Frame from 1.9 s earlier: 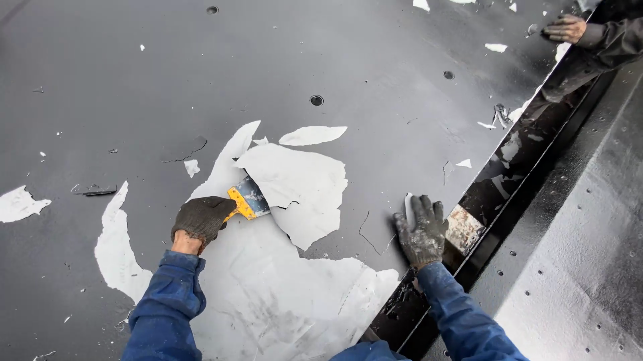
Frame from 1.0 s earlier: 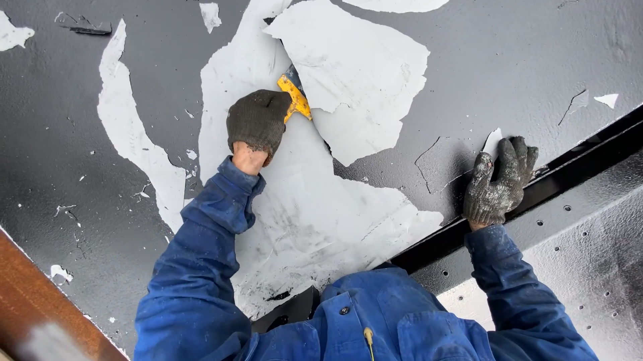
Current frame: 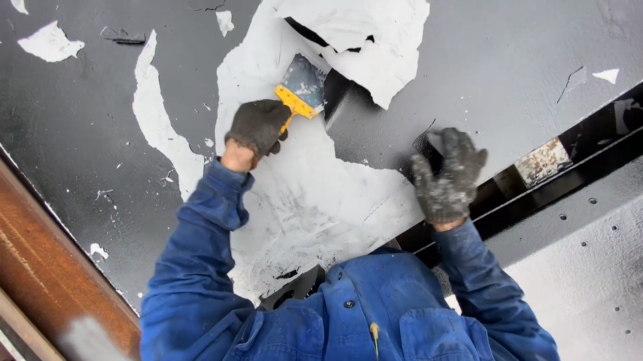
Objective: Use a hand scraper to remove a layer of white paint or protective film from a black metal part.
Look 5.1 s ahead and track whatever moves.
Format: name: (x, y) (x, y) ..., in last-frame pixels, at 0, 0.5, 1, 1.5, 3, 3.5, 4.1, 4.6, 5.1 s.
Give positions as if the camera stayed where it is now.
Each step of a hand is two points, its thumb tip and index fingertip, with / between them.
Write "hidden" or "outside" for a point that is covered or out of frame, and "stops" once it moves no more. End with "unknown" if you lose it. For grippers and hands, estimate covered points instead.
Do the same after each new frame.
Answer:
yellow-handled scraper: (296, 101) (297, 106) (296, 134) (321, 136) (353, 160) (379, 142) (342, 161) (329, 162) (329, 119)
large white paint sheet: (372, 40) (372, 40) (372, 40) (372, 40) (372, 40) (372, 40) (372, 40) (372, 40) (358, 24)
large gray paint sheet: hidden (345, 76) (355, 82) (366, 122) (380, 97) (385, 85) (560, 65) (475, 80) (475, 80)
left hand: (288, 110)/(285, 110) (291, 120)/(284, 115) (282, 141)/(281, 131) (309, 142)/(312, 138) (342, 171)/(340, 172) (371, 152)/(368, 160) (337, 173)/(340, 183) (319, 175)/(318, 169) (316, 130)/(320, 132)
right hand: (410, 150)/(444, 127) (334, 99)/(344, 99) (345, 93)/(353, 93) (343, 101)/(354, 86) (390, 113)/(389, 101) (394, 96)/(393, 82) (542, 87)/(596, 58) (346, 84)/(368, 53) (373, 59)/(372, 56)

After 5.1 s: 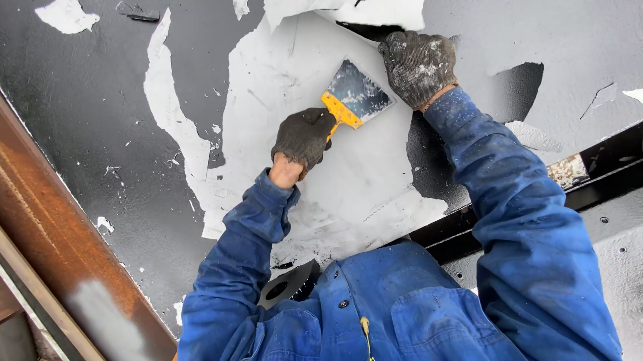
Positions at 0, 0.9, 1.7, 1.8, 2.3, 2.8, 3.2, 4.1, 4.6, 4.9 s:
yellow-handled scraper: (343, 110) (381, 38) (317, 88) (311, 93) (312, 99) (322, 178) (373, 227) (400, 196) (416, 186) (445, 138)
large white paint sheet: (382, 14) outside (622, 14) (639, 73) (594, 164) (642, 224) (525, 221) hidden hidden hidden
large gray paint sheet: (497, 75) (497, 75) (497, 75) (497, 75) (550, 102) outside (564, 274) hidden hidden hidden
small dark gray paint flake: hidden hidden hidden hidden hidden hidden hidden (424, 164) (423, 155) (403, 137)
left hand: (328, 121)/(332, 123) (378, 49)/(385, 65) (311, 92)/(304, 97) (301, 107)/(300, 104) (306, 115)/(309, 109) (310, 193)/(309, 180) (370, 242)/(358, 226) (397, 217)/(389, 219) (424, 200)/(410, 189) (448, 166)/(432, 158)
right hand: (394, 51)/(394, 48) outside outside outside (422, 139)/(469, 96) (567, 187)/(601, 184) (391, 233)/(381, 231) (414, 202)/(415, 194) (443, 182)/(428, 184) (464, 133)/(446, 138)

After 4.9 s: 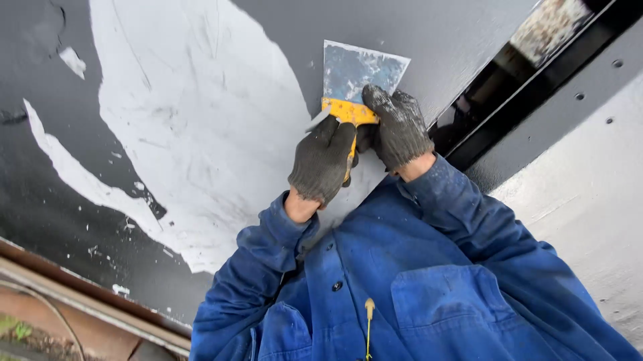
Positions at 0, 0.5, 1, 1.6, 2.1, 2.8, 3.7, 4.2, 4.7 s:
yellow-handled scraper: (350, 110) (300, 213) (303, 170) (329, 90) (270, 108) (271, 86) (303, 119) (306, 89) (309, 116)
small dark gray paint flake: (318, 118) (254, 151) stops
left hand: (356, 147)/(345, 138) (294, 224)/(287, 218) (292, 194)/(294, 184) (325, 127)/(317, 127) (265, 120)/(273, 131) (270, 112)/(281, 113) (285, 116)/(289, 112) (289, 87)/(291, 78) (281, 111)/(295, 108)
right hand: (366, 96)/(361, 100) (330, 195)/(327, 202) (336, 150)/(319, 178) (356, 74)/(351, 91) (293, 80)/(294, 97) (301, 66)/(297, 79) (306, 96)/(315, 94) (309, 84)/(315, 79) (322, 107)/(322, 86)

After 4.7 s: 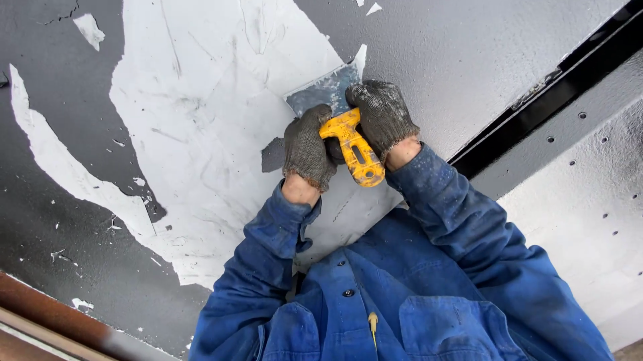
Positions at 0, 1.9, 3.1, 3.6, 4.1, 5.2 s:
yellow-handled scraper: (340, 122) (318, 46) (361, 77) (334, 39) (308, 39) (310, 24)
left hand: (319, 115)/(330, 114) (313, 43)/(322, 50) (343, 68)/(336, 76) (318, 47)/(302, 5) (283, 39)/(279, 11) (284, 12)/outside
right hand: (349, 115)/(350, 94) (352, 39)/(349, 23) (370, 108)/(369, 55) (348, 63)/(340, 16) (318, 71)/(315, 23) (324, 55)/(315, 6)

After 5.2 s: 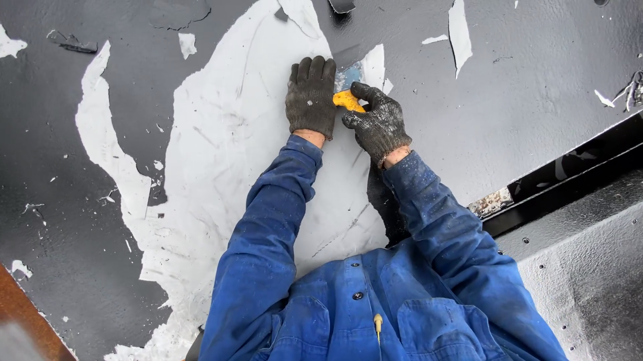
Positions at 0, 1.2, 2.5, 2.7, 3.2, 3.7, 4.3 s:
yellow-handled scraper: (347, 98) (359, 78) (363, 89) (355, 93) (345, 77) (344, 58) (344, 77)
left hand: (330, 85)/(330, 61) (334, 73)/(329, 33) (312, 85)/(307, 52) (326, 105)/(329, 71) (321, 74)/(331, 44) (323, 70)/(328, 42) (321, 75)/(326, 46)
right hand: (350, 121)/(355, 88) (355, 97)/(371, 65) (374, 103)/(378, 75) (367, 112)/(368, 81) (351, 85)/(356, 58) (355, 84)/(357, 49) (348, 84)/(351, 53)

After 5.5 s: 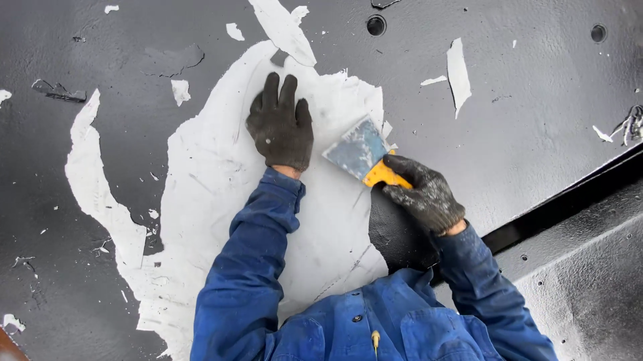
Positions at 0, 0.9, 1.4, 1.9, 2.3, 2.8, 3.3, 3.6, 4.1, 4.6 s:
yellow-handled scraper: (378, 170) (327, 146) (294, 104) (297, 92) (326, 110) (326, 144) (328, 130) (331, 125) (335, 114) (338, 116)
left hand: (301, 101)/(293, 74) (251, 164)/(238, 146) (251, 168)/(236, 150) (253, 168)/(238, 150) (252, 166)/(239, 151) (281, 162)/(261, 136) (323, 130)/(320, 100) (318, 116)/(325, 89) (330, 114)/(326, 85) (323, 118)/(327, 91)
right hand: (382, 191)/(386, 160) (337, 160)/(345, 132) (307, 123)/(308, 87) (307, 108)/(307, 72) (333, 121)/(332, 91) (337, 150)/(342, 121) (340, 140)/(340, 118) (338, 132)/(339, 108) (342, 121)/(341, 99) (345, 120)/(345, 102)

